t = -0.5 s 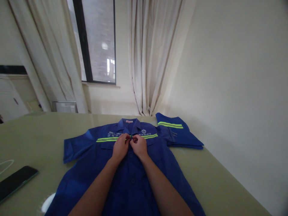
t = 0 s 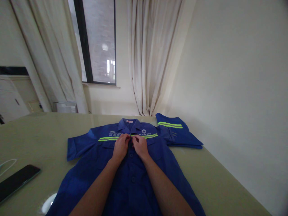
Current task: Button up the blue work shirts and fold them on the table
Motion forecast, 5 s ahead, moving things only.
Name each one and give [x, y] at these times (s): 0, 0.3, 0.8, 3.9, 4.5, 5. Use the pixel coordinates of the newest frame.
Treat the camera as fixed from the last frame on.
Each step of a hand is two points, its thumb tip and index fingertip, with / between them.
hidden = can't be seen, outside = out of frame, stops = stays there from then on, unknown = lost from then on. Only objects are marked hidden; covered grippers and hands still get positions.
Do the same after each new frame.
blue work shirt with reflective stripe: [131, 168] [131, 168] [132, 169] [134, 176] [132, 171] [127, 167]
right hand: [133, 138]/[130, 139] [132, 138]/[131, 138] [133, 137]/[132, 138] [120, 163]/[122, 148] [129, 148]/[130, 140] [170, 133]/[174, 134]

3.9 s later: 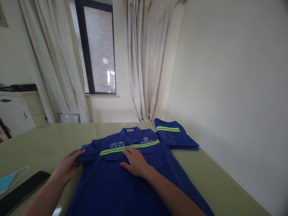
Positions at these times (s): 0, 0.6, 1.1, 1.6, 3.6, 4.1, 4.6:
blue work shirt with reflective stripe: [134, 179] [132, 176] [128, 173] [132, 173] [129, 180] [131, 154] [127, 169]
right hand: [120, 166]/[122, 153] [128, 152]/[130, 145] [167, 137]/[171, 138] [159, 129]/[159, 127] [175, 164]/[171, 163] [163, 147]/[165, 142] [157, 143]/[158, 141]

